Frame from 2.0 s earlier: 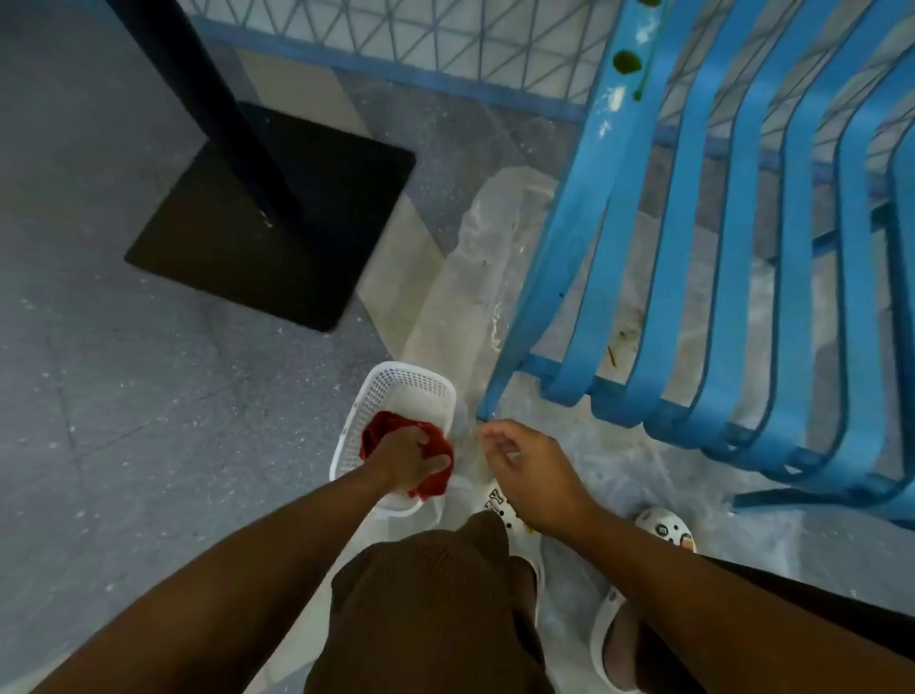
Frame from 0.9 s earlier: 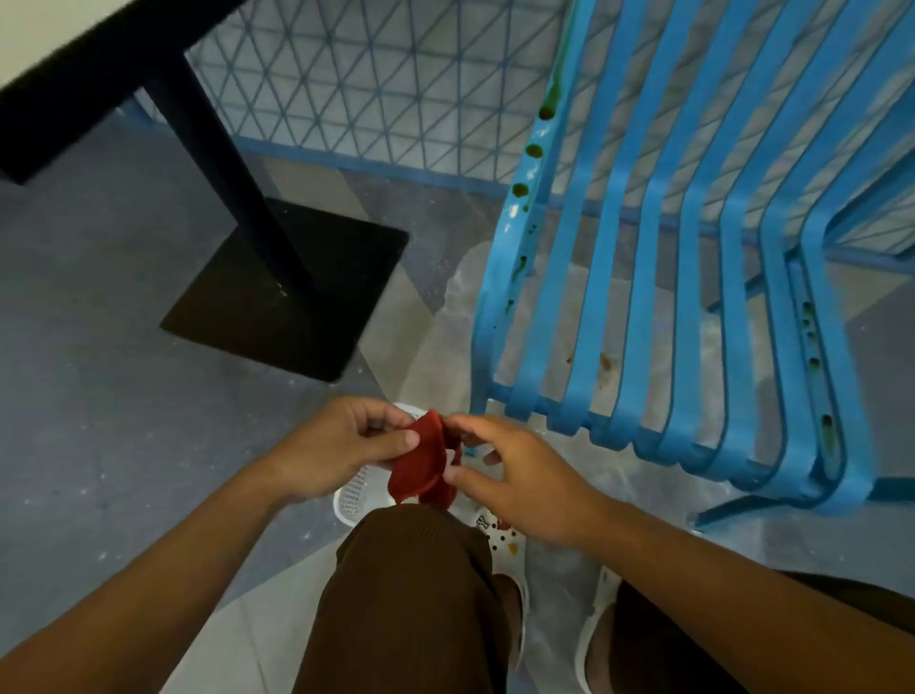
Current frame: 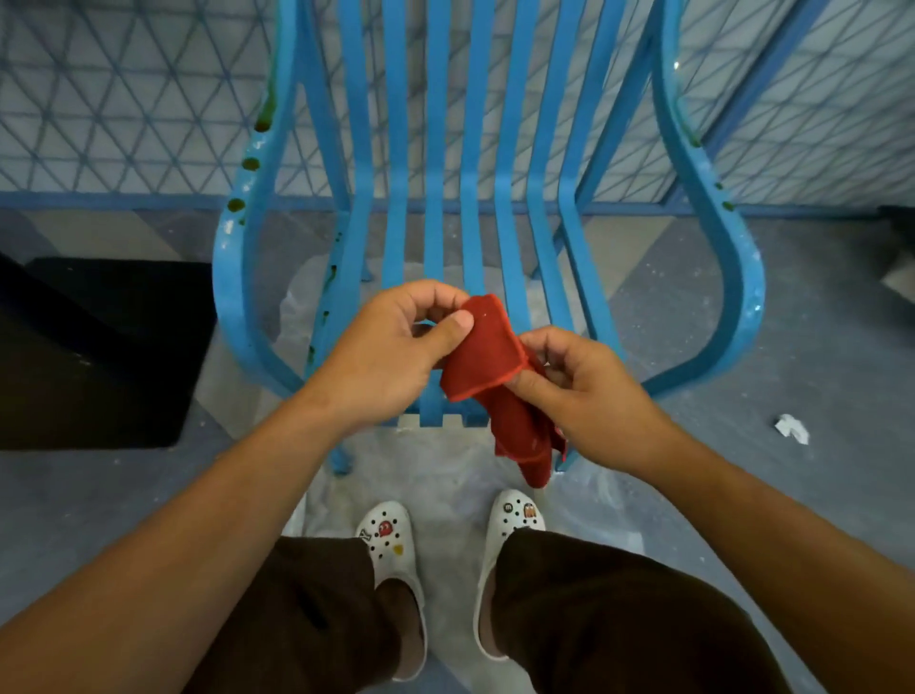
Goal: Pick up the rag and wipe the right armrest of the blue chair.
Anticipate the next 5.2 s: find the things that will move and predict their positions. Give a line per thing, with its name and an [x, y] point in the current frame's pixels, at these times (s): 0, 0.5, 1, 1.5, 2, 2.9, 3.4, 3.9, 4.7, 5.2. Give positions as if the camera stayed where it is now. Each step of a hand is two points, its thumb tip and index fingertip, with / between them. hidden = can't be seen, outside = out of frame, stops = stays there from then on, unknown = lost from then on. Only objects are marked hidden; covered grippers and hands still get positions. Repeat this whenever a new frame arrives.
red rag: [500, 384] [569, 362] [744, 421] [823, 399] [809, 349] [816, 309] [781, 351] [786, 282] [802, 262] [797, 254]
left hand: [468, 317]/[481, 315] [570, 356]/[546, 290] [769, 396]/[755, 383] [787, 340]/[799, 355] [739, 264]/[749, 250] [737, 256]/[760, 277] [729, 253]/[753, 270] [713, 257]/[741, 222] [772, 303]/[738, 207] [770, 303]/[737, 206]
right hand: [505, 369]/[499, 356] [604, 326]/[619, 310] [798, 397]/[792, 347] [823, 387]/[858, 342] [797, 320]/[797, 293] [777, 291]/[809, 268] [754, 333]/[770, 320] [775, 250]/[769, 230] [797, 228]/[776, 216] [774, 209]/[763, 217]

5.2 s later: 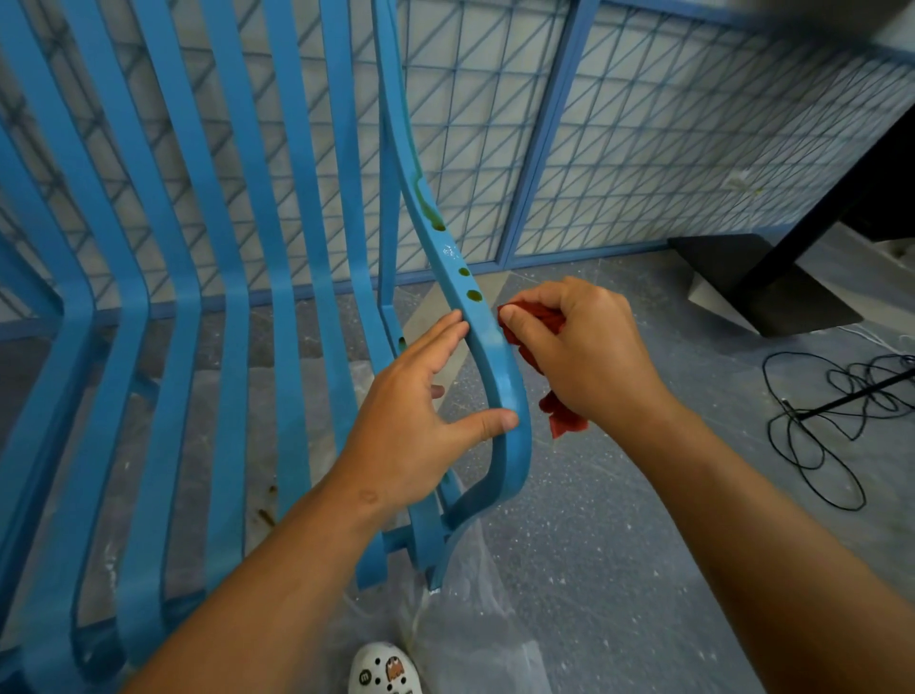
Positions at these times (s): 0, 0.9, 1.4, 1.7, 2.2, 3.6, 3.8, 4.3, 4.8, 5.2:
red rag: [545, 348] [529, 375] [536, 512] [534, 539] [527, 495] [531, 515] [542, 467] [496, 524] [518, 522] [486, 551]
left hand: [522, 420]/[470, 303] [451, 386]/[478, 331] [485, 406]/[510, 417] [482, 415]/[504, 417] [470, 385]/[498, 410] [521, 440]/[509, 453] [515, 420]/[509, 452] [529, 436]/[510, 446] [528, 468]/[512, 458] [514, 484]/[492, 472]
right hand: [507, 302]/[502, 310] [502, 339]/[500, 325] [510, 484]/[519, 461] [530, 497]/[532, 487] [500, 482]/[519, 475] [498, 497]/[524, 477] [508, 453]/[535, 433] [464, 514]/[492, 497] [498, 503]/[507, 492] [463, 533]/[472, 526]

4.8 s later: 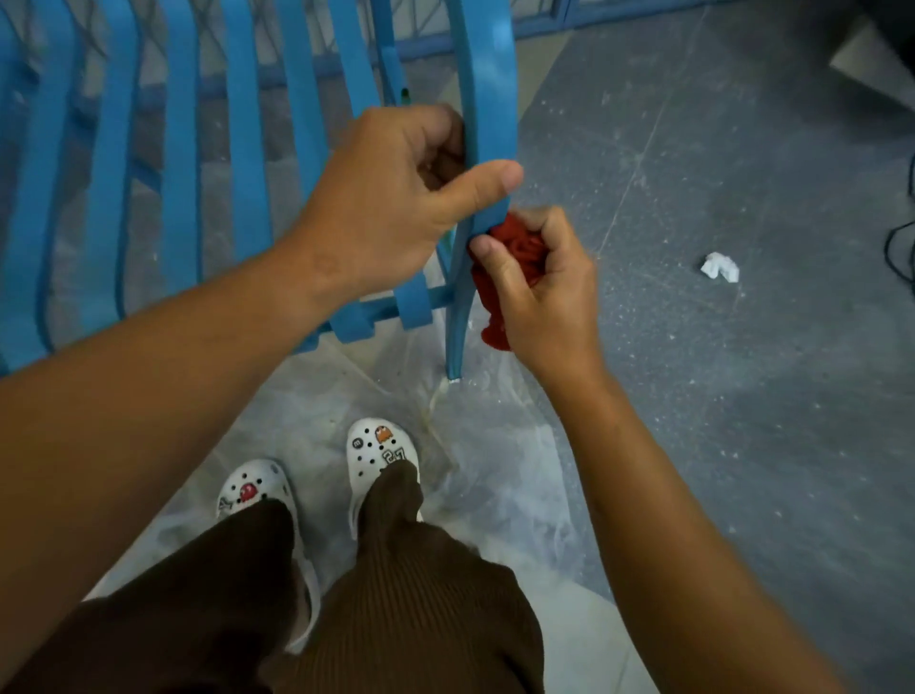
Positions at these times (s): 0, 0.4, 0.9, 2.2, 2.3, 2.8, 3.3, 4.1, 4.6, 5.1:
red rag: [509, 266] [485, 322] [492, 308] [481, 335] [485, 325] [476, 359] [479, 346] [473, 348] [472, 366] [468, 362]
left hand: [514, 166]/[498, 164] [502, 208]/[480, 204] [481, 256]/[458, 237] [479, 268]/[440, 251] stops
right hand: [483, 241]/[497, 231] [459, 301]/[471, 297] [470, 291]/[480, 276] [456, 322]/[474, 322] [460, 310]/[478, 310] [452, 341]/[468, 344] [452, 331]/[473, 334] [447, 333]/[470, 333] [453, 355]/[465, 356] [450, 356]/[462, 355]

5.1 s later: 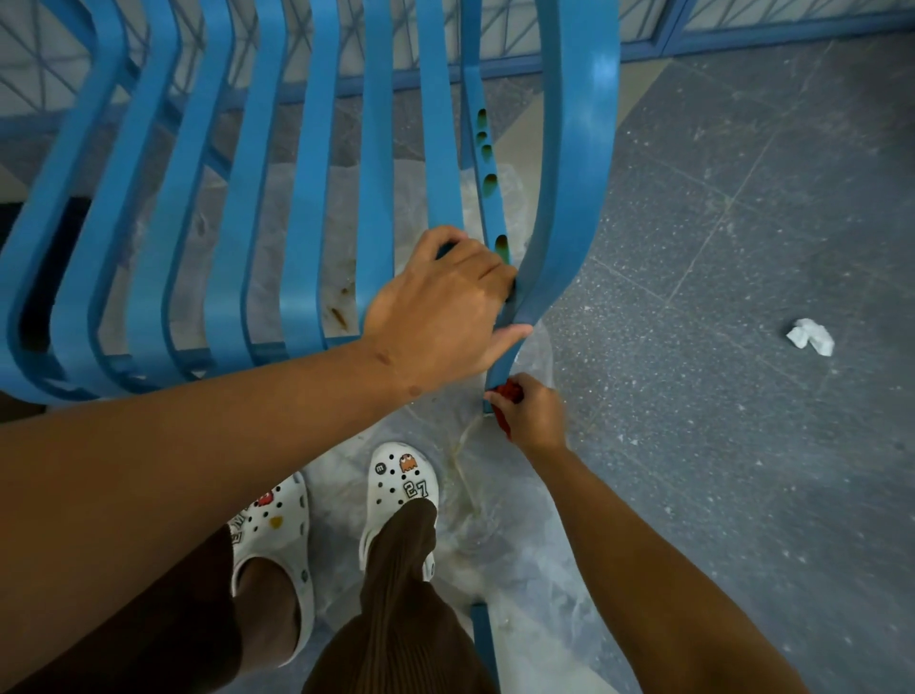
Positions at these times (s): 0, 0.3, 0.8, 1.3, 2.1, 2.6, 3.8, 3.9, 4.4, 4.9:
red rag: [508, 401] [507, 409] [505, 405] [508, 414] [519, 420] [525, 385] outside [625, 56] [624, 26] [620, 65]
left hand: [527, 319]/[495, 289] [528, 318]/[493, 288] [530, 317]/[495, 287] [528, 318]/[493, 288] [525, 318]/[489, 289] [567, 328]/[502, 305] outside outside outside outside
right hand: [490, 392]/[502, 391] [488, 399]/[498, 404] [488, 394]/[502, 399] [486, 403]/[502, 406] [484, 408]/[497, 412] [506, 346]/[517, 362] outside outside outside outside

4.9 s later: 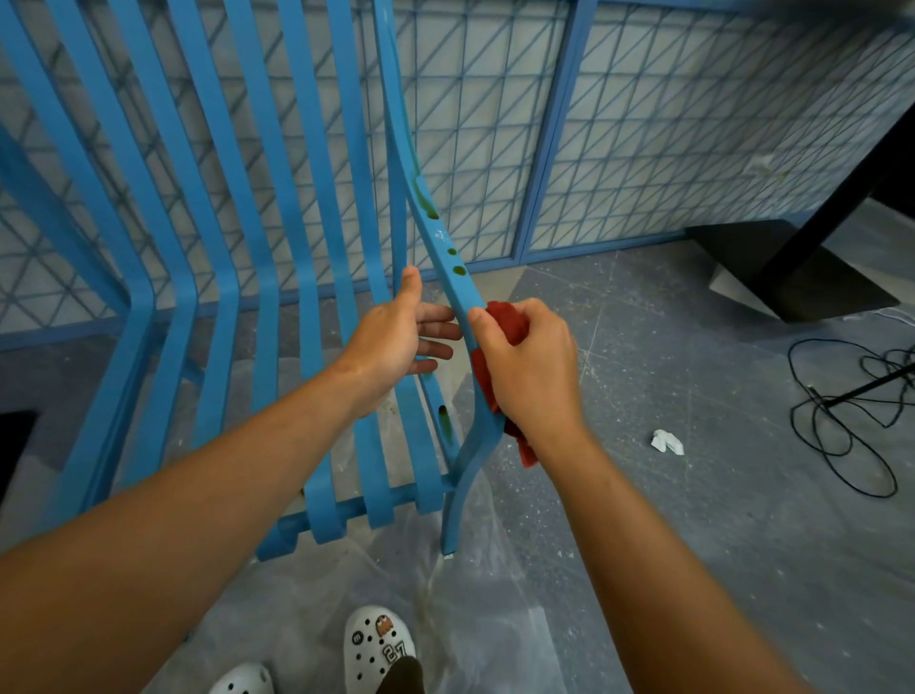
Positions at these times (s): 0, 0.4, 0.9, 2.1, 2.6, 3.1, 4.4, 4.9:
red rag: [500, 358] [501, 354] [498, 327] [485, 312] [470, 289] [482, 302] [468, 287] [455, 269]
left hand: [412, 265]/[462, 313] [424, 274]/[468, 322] [427, 244]/[466, 314] [430, 265]/[440, 261] [441, 253]/[452, 262] [437, 252]/[443, 266] [398, 214]/[426, 232] [358, 202]/[424, 236]
right hand: [478, 304]/[492, 325] [471, 312]/[486, 326] [471, 296]/[503, 312] [469, 281]/[474, 293] [455, 246]/[462, 269] [461, 265]/[469, 286] [449, 247]/[461, 266] [429, 224]/[454, 253]

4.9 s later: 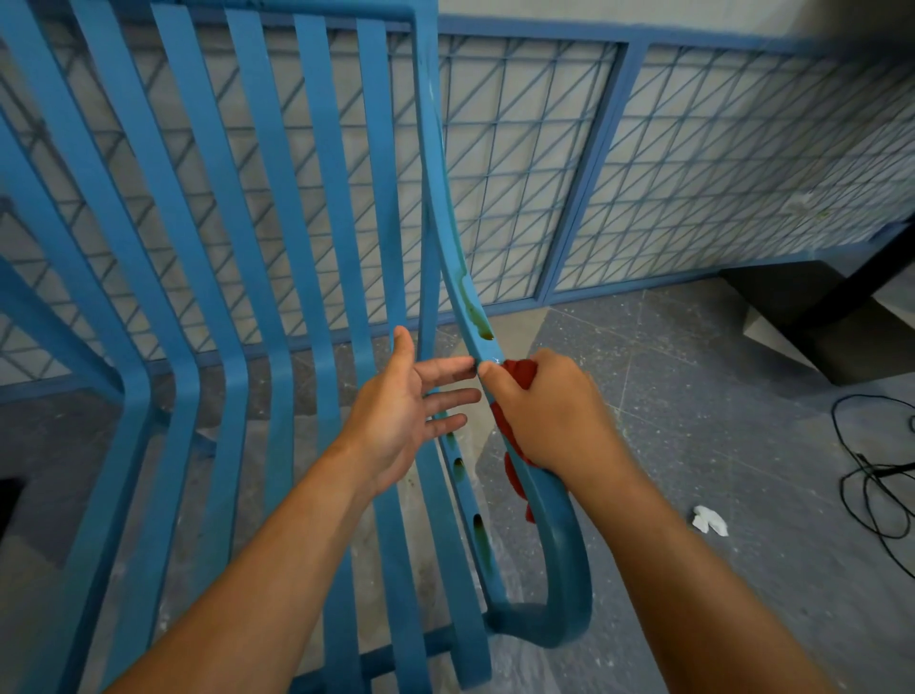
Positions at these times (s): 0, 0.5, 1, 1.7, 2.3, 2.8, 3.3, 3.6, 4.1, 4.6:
red rag: [516, 412] [529, 409] [536, 451] [517, 418] [495, 376] [516, 416] [492, 373] [501, 377] [481, 332] [496, 365]
left hand: [401, 330]/[475, 361] [395, 324]/[466, 361] [407, 327]/[474, 368] [453, 347]/[476, 358] [442, 336]/[473, 353] [465, 342]/[478, 341] [463, 320]/[469, 322] [460, 305]/[448, 289] [429, 309]/[442, 246] [455, 290]/[439, 230]
right hand: [486, 357]/[514, 387] [537, 334]/[527, 372] [515, 446]/[535, 391] [502, 378]/[512, 370] [486, 323]/[491, 338] [496, 363]/[508, 383] [479, 321]/[481, 338] [480, 323]/[490, 345] [479, 316]/[470, 325] [481, 367]/[476, 324]

